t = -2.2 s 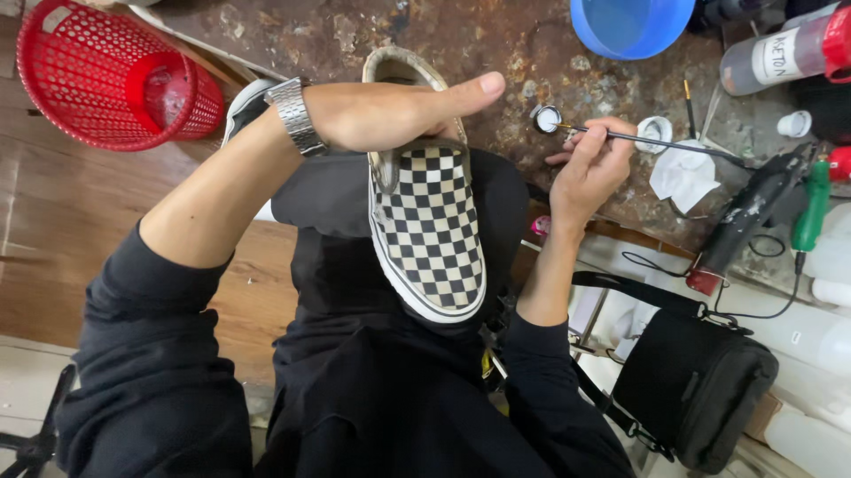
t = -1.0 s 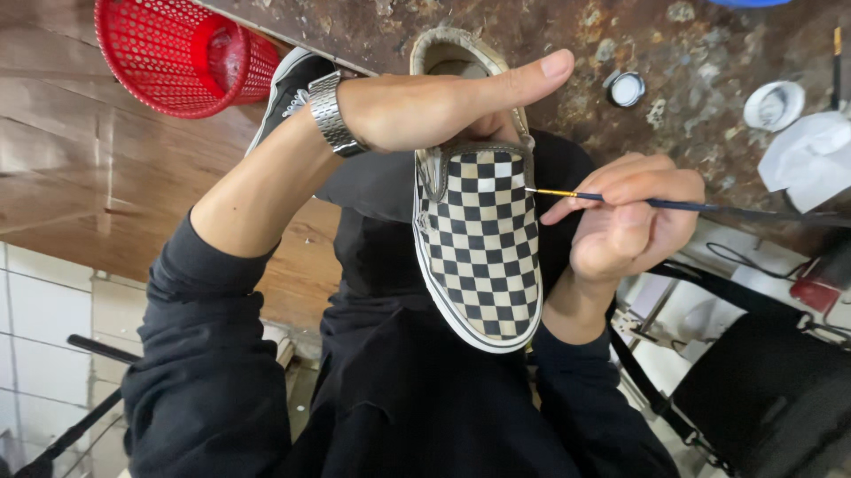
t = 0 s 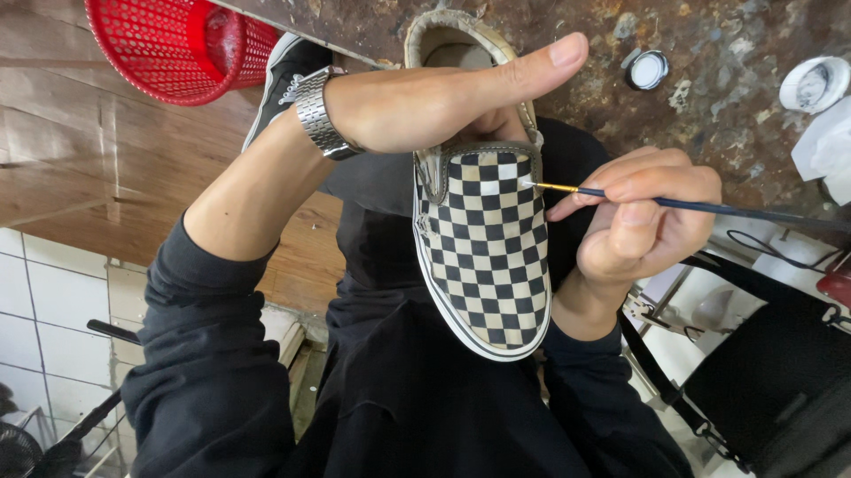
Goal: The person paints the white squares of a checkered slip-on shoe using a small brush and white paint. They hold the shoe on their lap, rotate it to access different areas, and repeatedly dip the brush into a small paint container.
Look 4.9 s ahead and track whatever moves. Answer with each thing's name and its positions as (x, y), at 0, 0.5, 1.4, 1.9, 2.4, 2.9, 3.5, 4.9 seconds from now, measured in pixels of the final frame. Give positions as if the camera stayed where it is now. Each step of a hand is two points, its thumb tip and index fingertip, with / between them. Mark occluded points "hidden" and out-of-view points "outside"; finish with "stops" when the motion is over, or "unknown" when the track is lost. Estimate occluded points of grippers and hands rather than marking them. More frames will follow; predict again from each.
left hand: (568, 57)/(484, 221) (570, 54)/(487, 218) (570, 51)/(464, 200) (566, 58)/(465, 204) (568, 57)/(452, 173) (566, 55)/(449, 172) (562, 59)/(461, 191) (567, 57)/(458, 183)
right hand: (646, 191)/(618, 180) (637, 190)/(611, 187) (635, 191)/(609, 184) (630, 193)/(608, 183) stops

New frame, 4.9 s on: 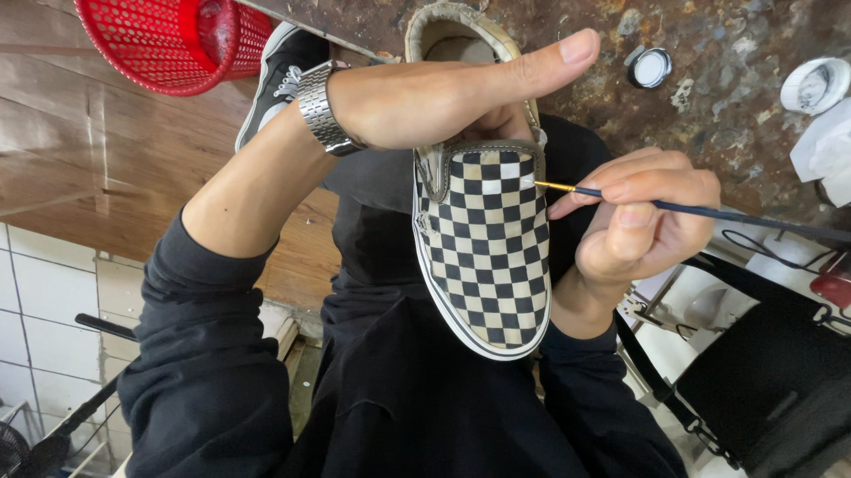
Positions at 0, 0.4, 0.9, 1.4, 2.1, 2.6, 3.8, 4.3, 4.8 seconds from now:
left hand: (583, 51)/(464, 180) (577, 51)/(461, 175) (583, 54)/(457, 163) (581, 52)/(456, 164) (582, 50)/(459, 180) (581, 50)/(453, 150) (575, 54)/(456, 173) (578, 51)/(457, 171) (581, 48)/(451, 149)

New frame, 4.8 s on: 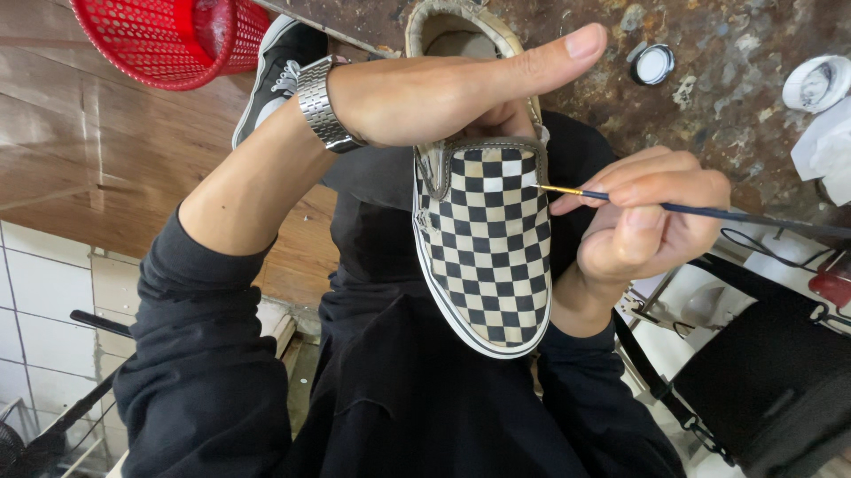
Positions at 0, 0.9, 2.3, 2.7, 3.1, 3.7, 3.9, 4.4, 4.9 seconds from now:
thin paintbrush with dark blue handle: (689, 210) (801, 160) (700, 194) (699, 198) (698, 201) (689, 203) stops
left hand: (590, 41)/(455, 145) (594, 49)/(473, 206) (598, 41)/(487, 206) (596, 43)/(467, 175) (600, 45)/(466, 178) (602, 37)/(460, 141) (604, 36)/(462, 168) (602, 42)/(461, 164) (599, 40)/(459, 145)
right hand: (650, 192)/(622, 188) (777, 135)/(755, 124) (674, 177)/(638, 173) (665, 187)/(630, 178) (658, 189)/(626, 180) (648, 194)/(621, 183) (651, 193)/(620, 184) stops

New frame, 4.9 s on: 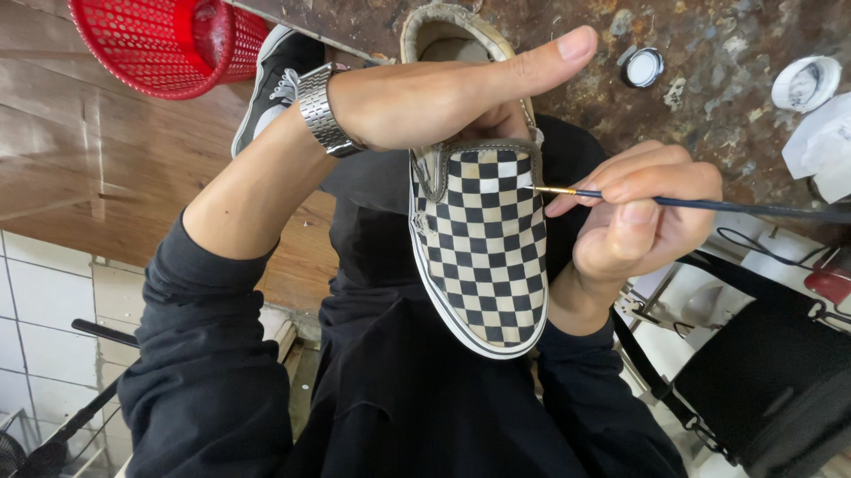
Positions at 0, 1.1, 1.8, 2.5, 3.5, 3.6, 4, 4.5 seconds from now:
left hand: (582, 46)/(451, 149) (576, 44)/(451, 167) (574, 47)/(461, 185) (579, 47)/(457, 185) (578, 50)/(451, 144) (577, 45)/(450, 150) (578, 47)/(454, 159) (579, 43)/(460, 177)

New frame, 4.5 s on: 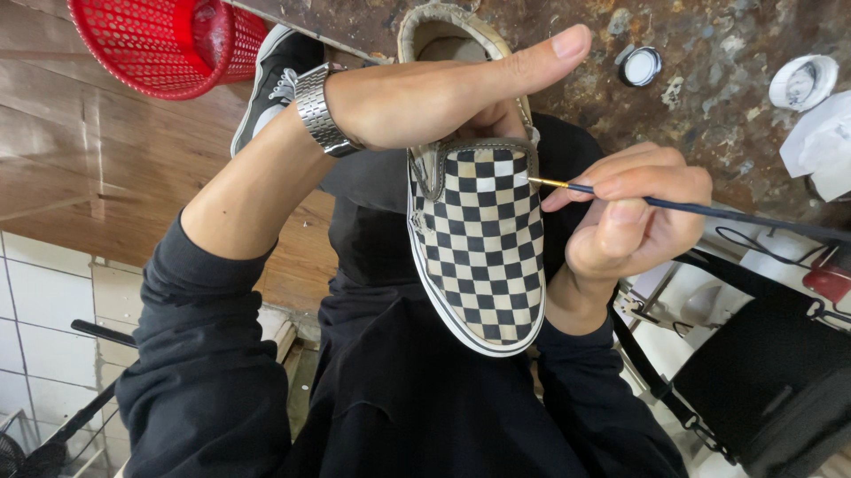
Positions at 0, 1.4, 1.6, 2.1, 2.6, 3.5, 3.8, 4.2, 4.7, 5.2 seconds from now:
checkered slip-on shoe: (472, 183) (472, 184) (472, 185) (472, 185) (472, 184) (476, 184) (475, 184) (465, 207) (371, 142) (382, 139)
thin paintbrush with dark blue handle: (681, 206) (677, 209) (678, 211) (676, 212) (677, 211) (680, 212) (680, 213) (787, 195) (788, 199) (771, 196)
left hand: (575, 42)/(459, 176) (572, 48)/(450, 168) (572, 50)/(446, 160) (571, 53)/(450, 176) (574, 51)/(456, 185) (573, 49)/(457, 194) (572, 50)/(465, 200) (469, 40)/(497, 207) (133, 59)/(381, 134) (176, 99)/(414, 91)
right hand: (633, 190)/(610, 181) (638, 197)/(614, 187) (638, 197)/(613, 186) (638, 197)/(613, 186) (632, 197)/(608, 186) (637, 204)/(610, 191) (640, 201)/(619, 187) (784, 195)/(751, 180) (780, 196)/(756, 176) (764, 192)/(745, 171)

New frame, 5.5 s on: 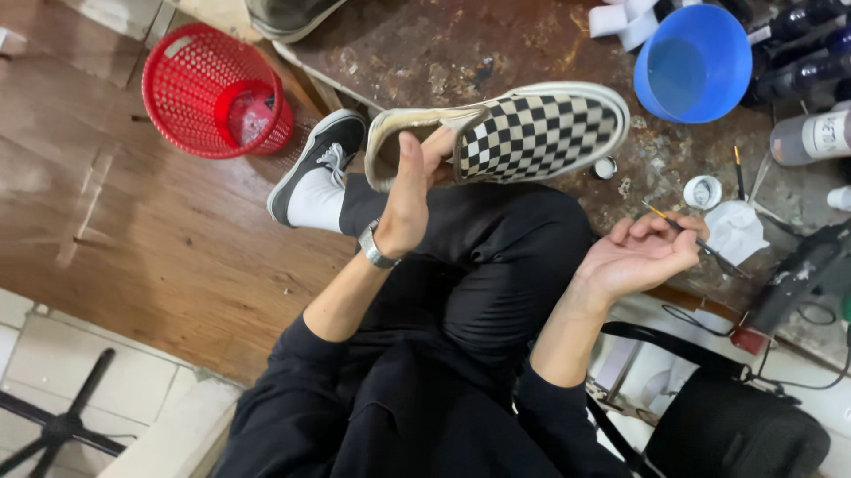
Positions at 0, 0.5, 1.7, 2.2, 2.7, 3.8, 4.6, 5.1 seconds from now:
checkered slip-on shoe: (499, 138) (502, 127) (500, 131) (485, 131) (495, 136) (528, 144) (542, 149) (540, 148)
thin paintbrush with dark blue handle: (694, 239) (679, 243) (687, 221) (681, 224) (684, 215) (676, 230) (568, 262) (566, 259)
left hand: (405, 137)/(494, 133) (384, 217)/(475, 177) (423, 226)/(489, 184) (400, 235)/(468, 202) (394, 221)/(477, 178) (427, 220)/(509, 206) (480, 203)/(459, 229) (482, 203)/(460, 230)
right hand: (691, 238)/(676, 225) (670, 240)/(659, 228) (687, 212)/(669, 198) (675, 203)/(667, 193) (652, 191)/(647, 183) (653, 208)/(656, 197) (546, 246)/(548, 250) (542, 240)/(542, 242)

